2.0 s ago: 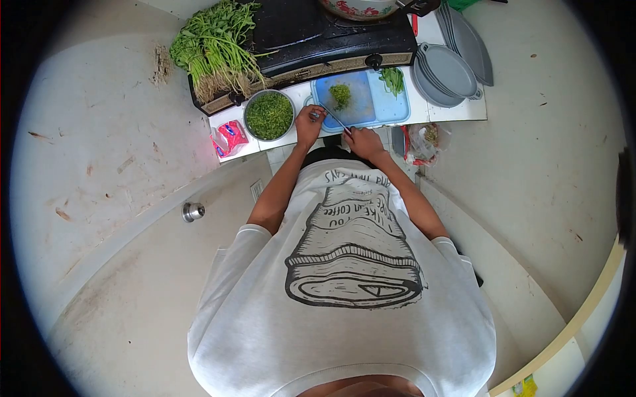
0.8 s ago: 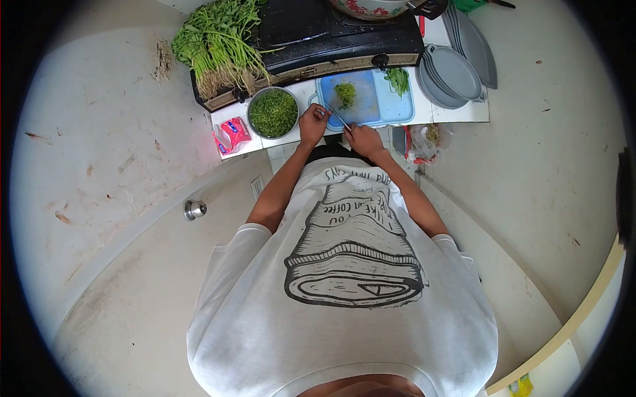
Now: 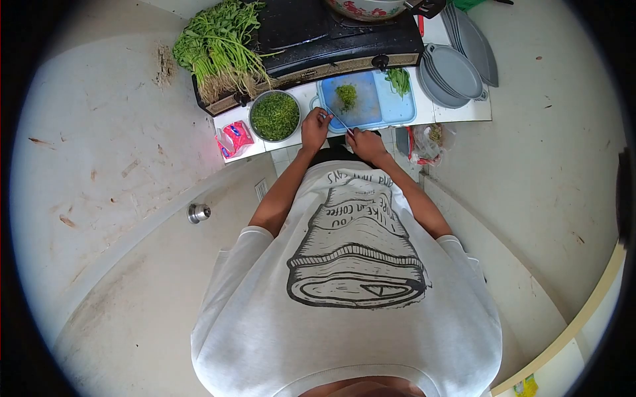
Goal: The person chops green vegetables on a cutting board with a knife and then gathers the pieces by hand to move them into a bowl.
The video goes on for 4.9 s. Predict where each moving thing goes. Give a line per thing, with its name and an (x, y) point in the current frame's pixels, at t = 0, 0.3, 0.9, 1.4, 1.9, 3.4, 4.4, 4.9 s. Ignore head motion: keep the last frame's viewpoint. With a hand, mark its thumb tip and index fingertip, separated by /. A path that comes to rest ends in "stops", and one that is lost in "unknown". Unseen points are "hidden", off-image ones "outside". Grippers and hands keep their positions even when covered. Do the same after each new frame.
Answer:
kitchen knife with dark red handle: (343, 124) (343, 122) (349, 122) (354, 122) (366, 118) (352, 124) (371, 107) (365, 106)
left hand: (331, 117)/(325, 116) (332, 118)/(326, 116) (331, 118)/(324, 120) (331, 121)/(325, 125) (359, 128)/(362, 110) (330, 121)/(320, 94) (344, 125)/(347, 93) (346, 125)/(346, 93)
right hand: (347, 137)/(356, 137) (348, 136)/(357, 136) (356, 139)/(364, 138) (355, 133)/(364, 134) (371, 131)/(377, 130) (361, 136)/(366, 132) (377, 113)/(371, 128) (373, 113)/(368, 128)

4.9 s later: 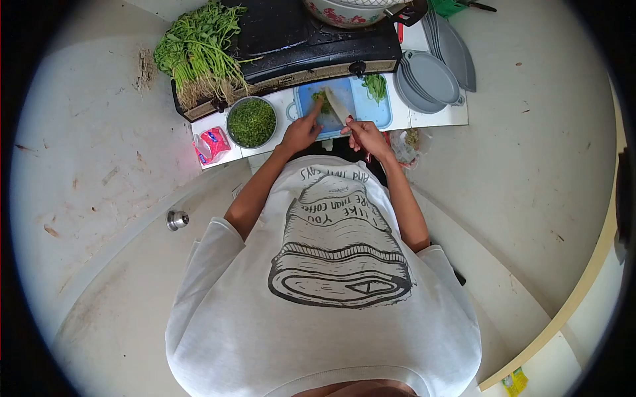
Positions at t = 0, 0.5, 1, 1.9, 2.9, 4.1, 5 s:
kitchen knife with dark red handle: (341, 112) (372, 121) (382, 128) (362, 111) (372, 120) stops
leafy green sprig: hidden hidden hidden hidden (378, 96) (387, 98) (390, 100)
left hand: (322, 131)/(323, 100) (333, 120)/(332, 99) (365, 104)/(368, 92) (348, 122)/(355, 107) (372, 108)/(377, 100) (389, 93)/(388, 94) (389, 100)/(387, 98)
right hand: (349, 119)/(344, 134) (373, 131)/(365, 142) (383, 139)/(386, 143) (372, 131)/(375, 121) (382, 104)/(384, 102) (395, 109)/(397, 106) (395, 106)/(395, 103)

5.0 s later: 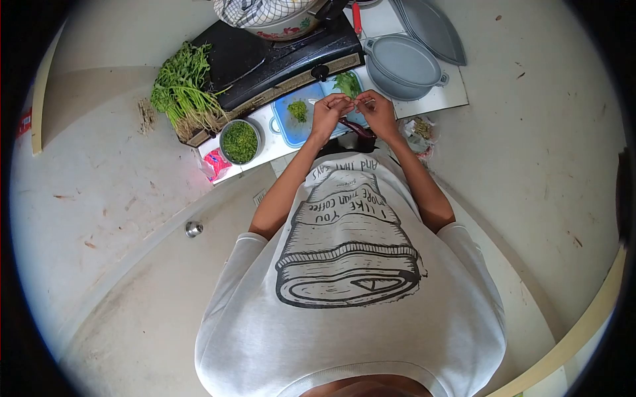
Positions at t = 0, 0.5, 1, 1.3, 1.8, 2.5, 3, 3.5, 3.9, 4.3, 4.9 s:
kitchen knife with dark red handle: (346, 121) (346, 121) (346, 121) (346, 121) (346, 121) (346, 121) (346, 121) (346, 121) (331, 112) (330, 109) (312, 134)
leafy green sprig: (351, 98) (328, 109) (304, 129) (288, 123) (266, 135) (274, 140) (280, 121) (304, 109) (288, 137) (280, 153) (278, 144)
left hand: (347, 99)/(348, 97) (335, 111)/(335, 111) (294, 133)/(294, 129) (263, 135)/(262, 130) (268, 138)/(269, 135) (274, 148)/(277, 140) (279, 127)/(278, 113) (305, 116)/(306, 111) (287, 136)/(286, 134) (279, 146)/(280, 146) (279, 141)/(279, 139)
right hand: (356, 103)/(357, 100) (348, 116)/(347, 111) (323, 123)/(321, 120) (303, 119)/(300, 115) (270, 134)/(267, 129) (281, 136)/(285, 130) (289, 122)/(288, 116) (317, 108)/(317, 103) (337, 124)/(341, 105) (339, 121)/(339, 109) (324, 138)/(324, 132)

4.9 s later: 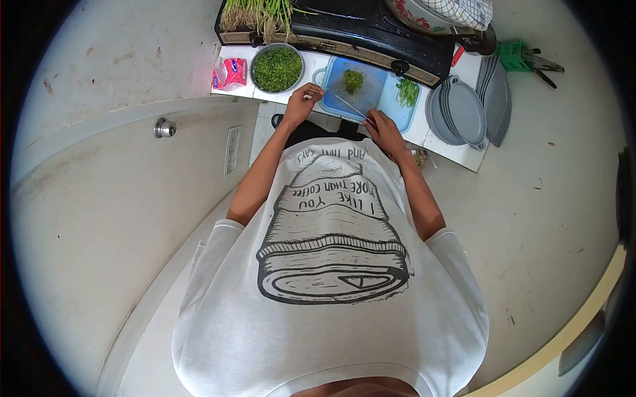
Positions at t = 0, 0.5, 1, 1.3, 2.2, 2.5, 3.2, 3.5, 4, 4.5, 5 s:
kitchen knife with dark red handle: (358, 111) (364, 100) (364, 91) (370, 89) (364, 94) (367, 88) (361, 95) (363, 87) (369, 88) (366, 97) (364, 92)
right hand: (366, 123)/(370, 117) (369, 110)/(372, 105) (369, 101)/(371, 95) (373, 98)/(375, 92) (372, 103)/(374, 96) (373, 96)/(376, 89) (367, 103)/(369, 96) (370, 97)/(373, 91) (372, 95)/(375, 89) (372, 105)/(374, 99) (369, 101)/(372, 95)

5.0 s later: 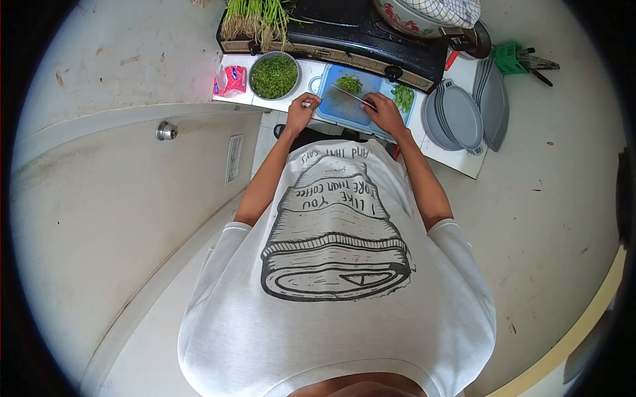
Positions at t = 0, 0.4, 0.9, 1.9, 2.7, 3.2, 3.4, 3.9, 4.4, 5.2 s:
kitchen knife with dark red handle: (358, 98) (356, 96) (364, 98) (362, 110) (359, 110) (359, 118) stops
leafy green sprig: (316, 102) (322, 96) (343, 90) (333, 100) (329, 102) (335, 103) stops
left hand: (319, 102)/(320, 100) (325, 97)/(324, 95) (342, 92)/(344, 89) (334, 102)/(334, 98) (329, 102)/(330, 99) (336, 106)/(338, 103) stops
right hand: (363, 106)/(365, 101) (365, 107)/(367, 98) (373, 109)/(373, 99) (368, 123)/(372, 118) (364, 122)/(369, 117) (364, 129)/(372, 129) (362, 129)/(371, 129) stops

